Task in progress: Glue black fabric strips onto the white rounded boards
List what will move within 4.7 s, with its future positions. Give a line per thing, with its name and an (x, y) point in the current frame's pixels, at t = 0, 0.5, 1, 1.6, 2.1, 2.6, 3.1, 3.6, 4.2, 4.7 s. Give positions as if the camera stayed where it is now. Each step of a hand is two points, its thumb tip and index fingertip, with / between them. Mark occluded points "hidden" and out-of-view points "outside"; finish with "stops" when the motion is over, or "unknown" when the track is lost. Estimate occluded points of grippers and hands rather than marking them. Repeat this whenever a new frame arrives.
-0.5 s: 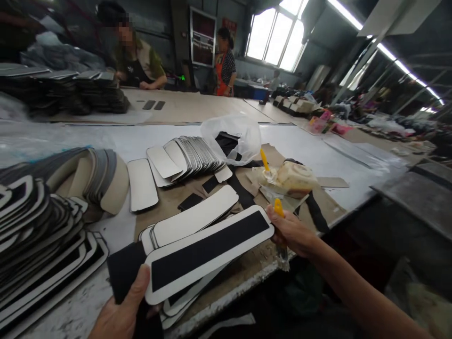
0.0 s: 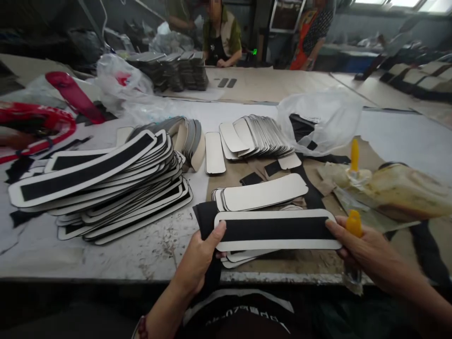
yellow-handled glue brush: (353, 240) (346, 236) (329, 221) (329, 223) (329, 222) (344, 237) (330, 221) (290, 182) (268, 186) (316, 183)
bunch of black fabric strips: (207, 228) (207, 228) (207, 226) (208, 227) (208, 227) (207, 228) (203, 227) (209, 197) stops
black fabric strip: (277, 230) (272, 228) (264, 230) (264, 231) (264, 231) (267, 230) (265, 232) (259, 233) stops
white rounded board: (277, 231) (272, 229) (264, 231) (265, 232) (265, 232) (267, 231) (265, 232) (259, 234) stops
left hand: (224, 222)/(227, 231) (231, 230)/(223, 241) (228, 233)/(215, 259) (229, 235)/(216, 260) (230, 235)/(217, 261) (225, 234)/(214, 254) (215, 229)/(211, 259) (223, 199)/(210, 193) stops
right hand: (325, 223)/(331, 235) (318, 222)/(330, 235) (312, 218)/(321, 229) (312, 219)/(320, 230) (313, 219)/(320, 229) (323, 214)/(327, 224) (314, 217)/(323, 231) (297, 170)/(281, 182) (261, 178)/(265, 186) (308, 176)/(308, 183)

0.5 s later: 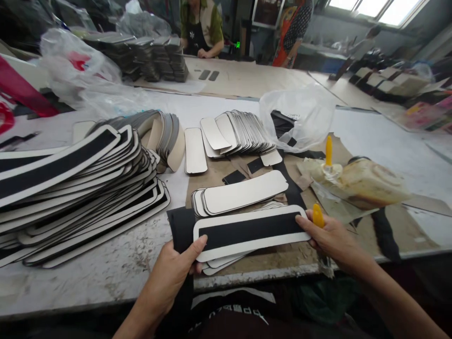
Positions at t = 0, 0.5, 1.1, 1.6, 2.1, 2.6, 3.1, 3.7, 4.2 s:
yellow-handled glue brush: (321, 231) (307, 217) (306, 219) (306, 217) (319, 233) (307, 217) (269, 182) (249, 186) (294, 181)
bunch of black fabric strips: (183, 237) (184, 233) (186, 234) (186, 234) (184, 236) (179, 236) (186, 200) stops
black fabric strip: (253, 230) (245, 232) (246, 233) (246, 232) (248, 232) (246, 233) (240, 235) stops
white rounded board: (253, 231) (245, 233) (246, 233) (246, 233) (248, 234) (246, 234) (241, 236) stops
left hand: (210, 236)/(202, 249) (208, 239)/(193, 268) (208, 240)/(195, 270) (210, 240)/(196, 271) (204, 240)/(192, 264) (193, 236)/(188, 270) (202, 202)/(189, 196) stops
right hand: (296, 220)/(307, 230) (291, 215)/(299, 225) (291, 216)/(298, 226) (292, 216)/(299, 225) (300, 212)/(304, 221) (292, 214)/(301, 227) (275, 170)/(260, 183) (241, 179)/(246, 186) (286, 174)/(287, 181)

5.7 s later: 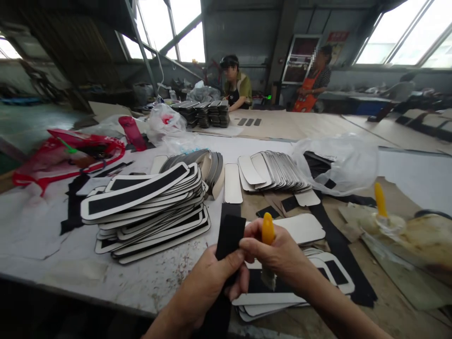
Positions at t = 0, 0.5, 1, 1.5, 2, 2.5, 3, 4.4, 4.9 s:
yellow-handled glue brush: (268, 245) (291, 255) (298, 256) (317, 243) (281, 224) (256, 225) (254, 226) (306, 216) (304, 214)
bunch of black fabric strips: (229, 247) (254, 257) (255, 260) (254, 272) (219, 225) (230, 223) (233, 222) stops
black fabric strip: hidden hidden (275, 225) (289, 242) (296, 246) (282, 243) (282, 244) (273, 231) (272, 231)
left hand: (248, 246)/(251, 270) (272, 258)/(277, 279) (272, 261)/(274, 278) (269, 279)/(276, 319) (236, 234)/(227, 229) (242, 231)/(233, 222) (243, 232)/(234, 226) (245, 231)/(233, 232) (247, 229)/(234, 232)
right hand: (245, 238)/(252, 242) (264, 246)/(274, 260) (272, 233)/(281, 248) (302, 209)/(299, 216) (272, 229)/(282, 236) (252, 230)/(256, 232) (254, 229)/(256, 231) (302, 221)/(310, 221) (302, 220)/(309, 221)

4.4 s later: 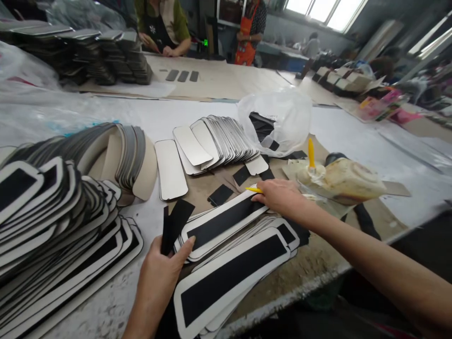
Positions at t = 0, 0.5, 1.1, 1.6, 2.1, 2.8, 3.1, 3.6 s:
yellow-handled glue brush: (257, 190) (255, 189) (283, 179) (292, 190) (305, 201) (316, 233) (320, 242) (322, 251)
bunch of black fabric strips: (174, 229) (174, 229) (174, 229) (174, 230) (120, 258) (106, 281) (100, 298) (118, 296)
black fabric strip: (226, 220) (223, 222) (227, 218) (240, 216) (233, 212) (235, 235) (228, 249) (227, 254)
white rounded board: (226, 221) (226, 221) (230, 219) (236, 220) (224, 223) (233, 246) (229, 260) (230, 261)
left hand: (191, 237)/(177, 241) (193, 234)/(178, 241) (192, 234)/(181, 241) (188, 239)/(174, 230) (146, 256)/(151, 257) (148, 283)/(152, 269) (161, 294)/(156, 282) (177, 291)/(169, 283)
right hand: (254, 198)/(260, 194) (253, 196)/(260, 193) (273, 180)/(278, 187) (268, 190)/(279, 198) (273, 192)/(283, 197) (281, 223)/(292, 230) (291, 233)/(293, 235) (296, 242)/(303, 248)

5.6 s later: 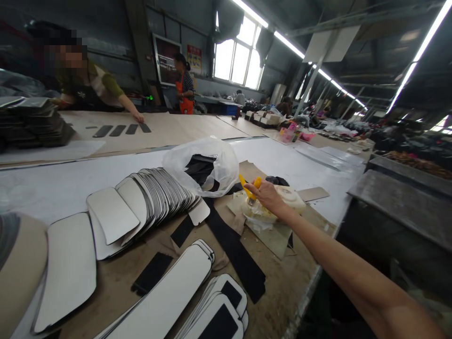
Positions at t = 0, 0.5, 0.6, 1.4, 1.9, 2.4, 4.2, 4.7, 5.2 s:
yellow-handled glue brush: (254, 190) (260, 200) (269, 198) outside (191, 289) (192, 291) hidden outside outside
right hand: (245, 183)/(250, 190) (250, 201)/(257, 204) (257, 196)/(262, 199) outside (179, 285)/(186, 288) (182, 287)/(191, 291) unknown

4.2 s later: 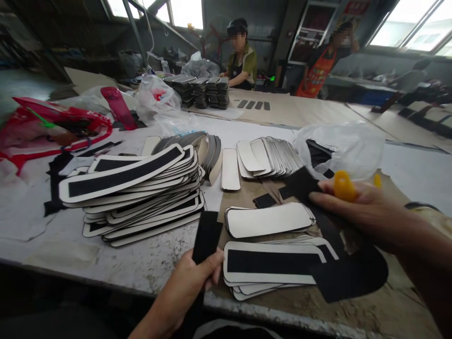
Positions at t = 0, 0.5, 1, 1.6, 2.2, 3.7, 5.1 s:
yellow-handled glue brush: hidden (251, 208) (246, 209) (243, 212) (242, 212) (295, 205) (345, 212)
bunch of black fabric strips: (206, 241) (218, 214) (219, 213) (219, 214) (219, 214) (216, 214) (206, 210)
black fabric strip: hidden (271, 222) (267, 222) (273, 226) (273, 228) (261, 220) (275, 205)
white rounded board: (269, 220) (269, 220) (269, 220) (269, 220) (269, 220) (269, 220) (275, 206)
left hand: (229, 252)/(226, 267) (234, 222)/(228, 216) (233, 218)/(228, 213) (235, 220)/(227, 212) (234, 221)/(226, 214) (235, 222)/(222, 218) (221, 212)/(219, 215)

